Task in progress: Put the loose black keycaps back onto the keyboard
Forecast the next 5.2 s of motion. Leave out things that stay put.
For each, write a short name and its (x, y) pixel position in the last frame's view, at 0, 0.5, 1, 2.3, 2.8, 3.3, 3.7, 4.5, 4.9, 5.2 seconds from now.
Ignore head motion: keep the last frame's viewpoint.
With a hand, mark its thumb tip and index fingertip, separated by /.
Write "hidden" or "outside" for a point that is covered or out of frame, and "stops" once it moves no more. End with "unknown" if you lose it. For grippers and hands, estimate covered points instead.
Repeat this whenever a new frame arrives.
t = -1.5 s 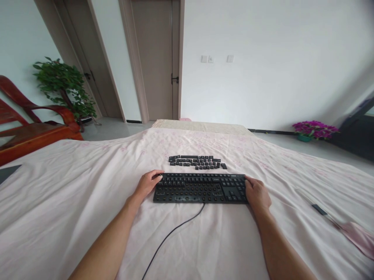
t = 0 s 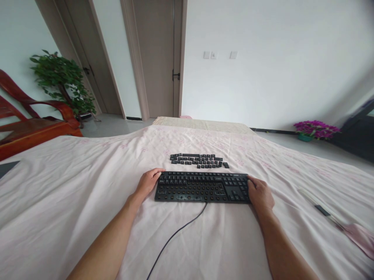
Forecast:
small black keycap: (199, 166) (199, 166) (199, 166) (199, 166) (196, 166) (190, 165) (187, 168) (190, 182) stops
right hand: (251, 181)/(249, 177) (251, 181)/(249, 177) (252, 181)/(250, 176) (200, 166)/(199, 166) (196, 167)/(196, 167) (190, 167)/(192, 169) (187, 170)/(188, 170) (192, 182)/(189, 181) (191, 181)/(188, 182) (190, 182)/(191, 186)

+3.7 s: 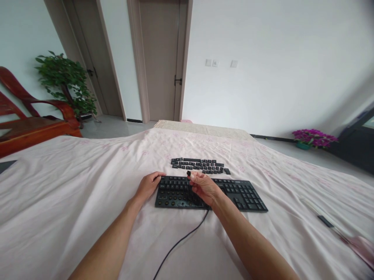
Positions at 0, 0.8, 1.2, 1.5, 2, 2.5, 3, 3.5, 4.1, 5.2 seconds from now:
small black keycap: (189, 173) (191, 188) stops
small black keycap: (205, 171) (205, 171) (205, 171) (205, 171) (205, 171) (205, 171) (205, 171) (202, 173) (199, 173) (195, 189)
right hand: (189, 176)/(190, 175) (193, 188)/(191, 187) (193, 187)/(190, 187) (192, 188)/(193, 192) (193, 195)/(191, 195) (208, 171)/(204, 172) (205, 170)/(204, 172) (203, 174)/(202, 173) (202, 174)/(200, 172) (197, 189)/(194, 188)

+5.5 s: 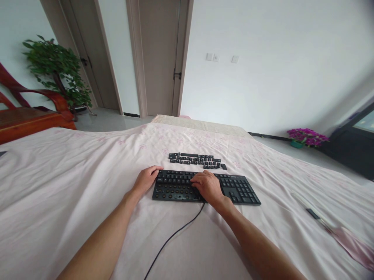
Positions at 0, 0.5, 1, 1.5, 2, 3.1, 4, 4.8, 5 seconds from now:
small black keycap: (205, 166) (205, 166) (205, 166) (205, 166) (205, 166) (205, 166) (205, 167) (193, 167) (193, 173)
right hand: (194, 183)/(191, 183) (194, 182)/(192, 183) (193, 181)/(193, 184) (194, 182)/(193, 185) (194, 182)/(191, 185) (210, 165)/(208, 165) (206, 165)/(205, 167) (194, 169)/(192, 166) (194, 174)/(192, 172)

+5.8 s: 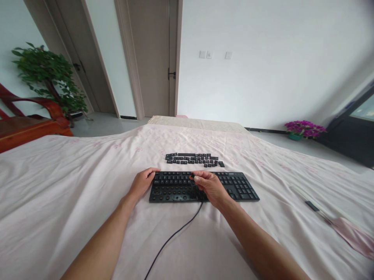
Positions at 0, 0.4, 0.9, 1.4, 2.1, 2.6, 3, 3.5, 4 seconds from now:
small black keycap: (192, 177) (200, 181) (194, 183) stops
right hand: (194, 177)/(192, 175) (204, 182)/(200, 180) (196, 182)/(193, 181) (195, 182)/(192, 182) (196, 184)/(191, 183) (206, 184)/(192, 179) (214, 167)/(208, 166) (198, 172)/(194, 171) (195, 183)/(193, 182)

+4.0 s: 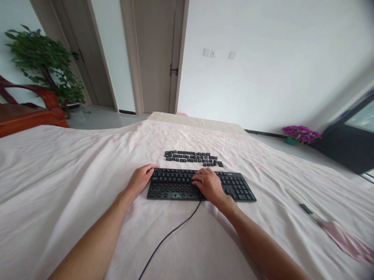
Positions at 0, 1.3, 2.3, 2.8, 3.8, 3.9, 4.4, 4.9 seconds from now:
small black keycap: (205, 165) (205, 165) (200, 166) (198, 166) (195, 170) (194, 170) (191, 172) hidden
left hand: (153, 169)/(159, 167) (153, 169)/(159, 166) (153, 169)/(159, 166) (153, 169)/(159, 166) (163, 173)/(170, 166) (179, 183)/(188, 170) (202, 199)/(210, 182) (195, 195)/(206, 186)
right hand: (194, 181)/(192, 180) (207, 161)/(207, 164) (202, 168)/(199, 166) (198, 167)/(197, 165) (196, 172)/(195, 171) (195, 171)/(194, 170) (192, 170)/(189, 171) (189, 171)/(186, 172)

